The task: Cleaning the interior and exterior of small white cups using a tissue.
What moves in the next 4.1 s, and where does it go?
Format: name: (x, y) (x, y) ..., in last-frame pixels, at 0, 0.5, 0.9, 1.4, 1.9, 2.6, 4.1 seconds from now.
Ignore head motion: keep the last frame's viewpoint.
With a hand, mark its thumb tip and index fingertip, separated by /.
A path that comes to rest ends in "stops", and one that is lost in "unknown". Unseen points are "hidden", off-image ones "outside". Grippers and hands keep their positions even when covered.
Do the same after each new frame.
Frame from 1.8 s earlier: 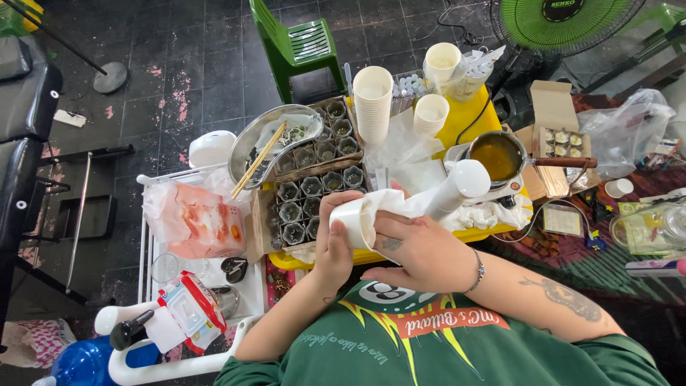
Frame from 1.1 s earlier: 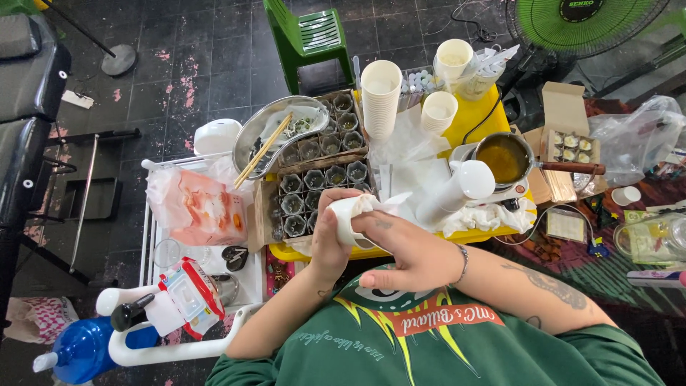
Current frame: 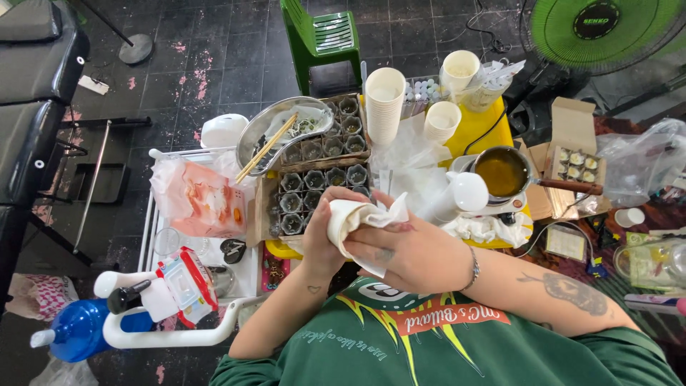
small white paper cup: (346, 225) (425, 218) (491, 229) (498, 229) (484, 229) (509, 221) (463, 248)
white tissue: (375, 220) (471, 200) (515, 218) (542, 218) (519, 228) (548, 224) (463, 216)
left hand: (319, 202)/(352, 200) (398, 215)/(412, 191) (476, 250)/(462, 202) (464, 226)/(486, 200) (448, 215)/(474, 197) (508, 245)/(478, 199) (444, 275)/(440, 226)
right hand: (372, 271)/(343, 247) (456, 272)/(442, 243) (550, 302)/(494, 233) (513, 264)/(527, 225) (528, 276)/(527, 227) (575, 305)/(536, 195) (470, 231)/(463, 200)

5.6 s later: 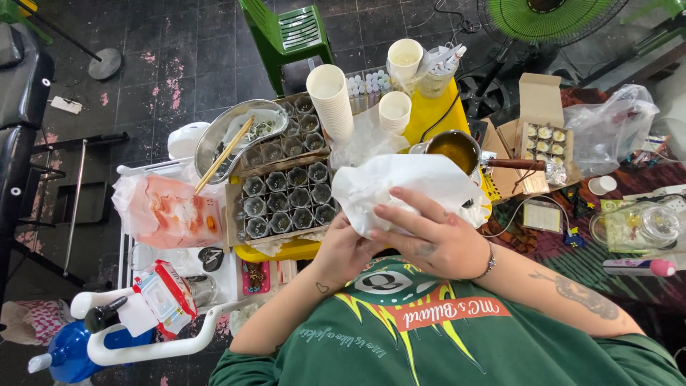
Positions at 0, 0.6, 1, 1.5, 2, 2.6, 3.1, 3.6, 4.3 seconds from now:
small white paper cup: hidden (313, 77) (330, 86) (324, 86) stops
white tissue: (402, 191) (465, 217) (470, 244) (464, 230) (450, 264) (423, 249) (426, 247) (426, 240) (436, 207)
left hand: (368, 220)/(374, 203) (334, 101)/(330, 93) (349, 101)/(343, 90) (457, 277)/(462, 187) (405, 234)/(414, 219) (393, 236)/(396, 211) (352, 234)/(383, 227) (354, 238)/(381, 227) (435, 231)/(423, 187)
right hand: (401, 242)/(373, 231) (507, 224)/(505, 206) (501, 238)/(492, 225) (507, 219)/(494, 209) (480, 219)/(465, 199) (459, 223)/(450, 208) (479, 238)/(460, 225) (496, 246)/(459, 229) (438, 222)/(448, 187)

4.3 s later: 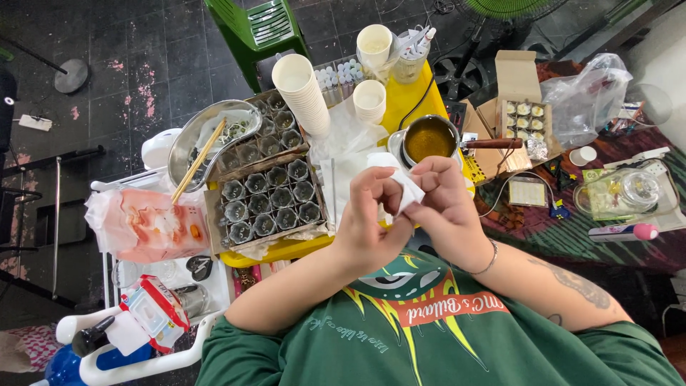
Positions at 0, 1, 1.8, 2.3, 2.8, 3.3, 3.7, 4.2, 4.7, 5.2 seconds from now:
white tissue: (405, 191) (434, 209) (430, 204) (435, 192) (441, 180) (448, 166) (411, 189) (359, 220) hidden hidden
small white paper cup: (369, 98) (373, 88) (365, 117) (352, 140) (352, 142) (310, 171) (328, 203) (328, 220) (321, 216) (328, 228)
white spray bottle: (383, 163) (383, 163) (383, 163) (378, 182) (370, 182) (367, 177) stops
left hand: (406, 216)/(388, 172) (365, 108)/(378, 99) (368, 135)/(361, 139) (349, 156)/(345, 137) (353, 158)/(345, 141) (331, 192)/(270, 161) (323, 221)/(326, 170) (349, 247)/(324, 215) (315, 213)/(310, 188) (295, 217)/(315, 198)
right hand: (409, 206)/(417, 170) (442, 203)/(427, 192) (426, 202)/(408, 184) (362, 211)/(364, 161) (357, 213)/(364, 166) (445, 170)/(450, 110) (364, 228)/(342, 222) (362, 221)/(341, 206) (363, 230)/(345, 234) (356, 257)/(331, 248)

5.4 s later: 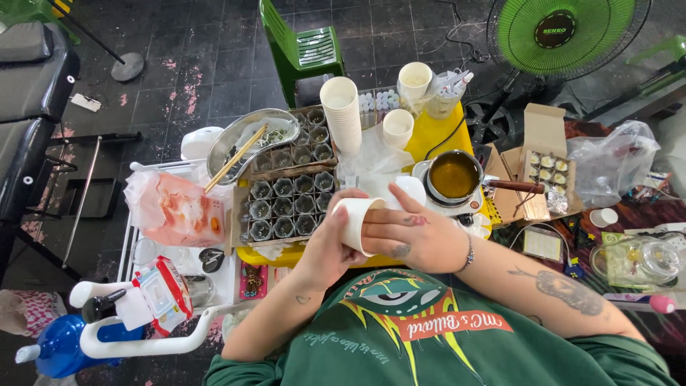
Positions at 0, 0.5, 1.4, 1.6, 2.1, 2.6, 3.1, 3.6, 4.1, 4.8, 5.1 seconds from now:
white tissue: hidden (385, 226) (382, 221) (378, 226) (400, 225) (403, 241) (417, 186) (394, 177) (379, 186) (415, 201) (429, 206)
small white paper cup: (358, 224) (368, 206) (368, 187) (362, 194) (370, 199) (375, 228) (390, 232) (388, 214) (377, 203) (391, 216) (359, 132)
left hand: (339, 207)/(360, 202) (347, 201)/(361, 185) (353, 218)/(345, 177) (360, 222)/(348, 183) (348, 213)/(355, 166) (356, 194)/(389, 195) (382, 247)/(372, 239) (388, 238)/(382, 227) (379, 215)/(381, 202) (383, 232)/(386, 234) (342, 157)/(353, 154)
right hand: (391, 247)/(362, 242) (377, 237)/(377, 212) (382, 221)/(372, 201) (377, 226)/(370, 202) (399, 230)/(379, 216) (389, 254)/(376, 232) (418, 203)/(420, 190) (398, 208)/(390, 178) (387, 215)/(382, 189) (406, 208)/(372, 184) (439, 215)/(426, 194)

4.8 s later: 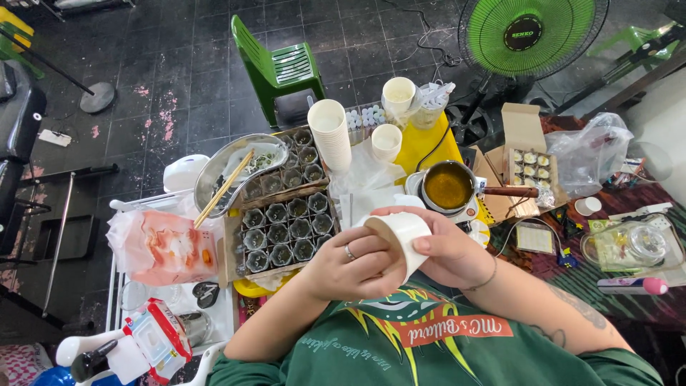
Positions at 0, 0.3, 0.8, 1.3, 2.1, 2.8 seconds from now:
white tissue: (423, 225) (437, 228) (485, 239) (483, 246) (479, 245) hidden
small white paper cup: (399, 242) (354, 157) (335, 114) stops
small white paper cup: (386, 139) (386, 139) (386, 139) (400, 131) (418, 132) (407, 172)
left hand: (396, 264)/(400, 268) (341, 186)/(353, 183) (339, 132)/(347, 127) (398, 157)/(408, 143) (418, 153)/(416, 149) (396, 187)/(401, 167)
right hand: (419, 240)/(377, 213) (449, 237)/(432, 214) (498, 235)/(487, 225) (497, 238)/(482, 230) (486, 247)/(474, 241) (395, 238)/(406, 192)

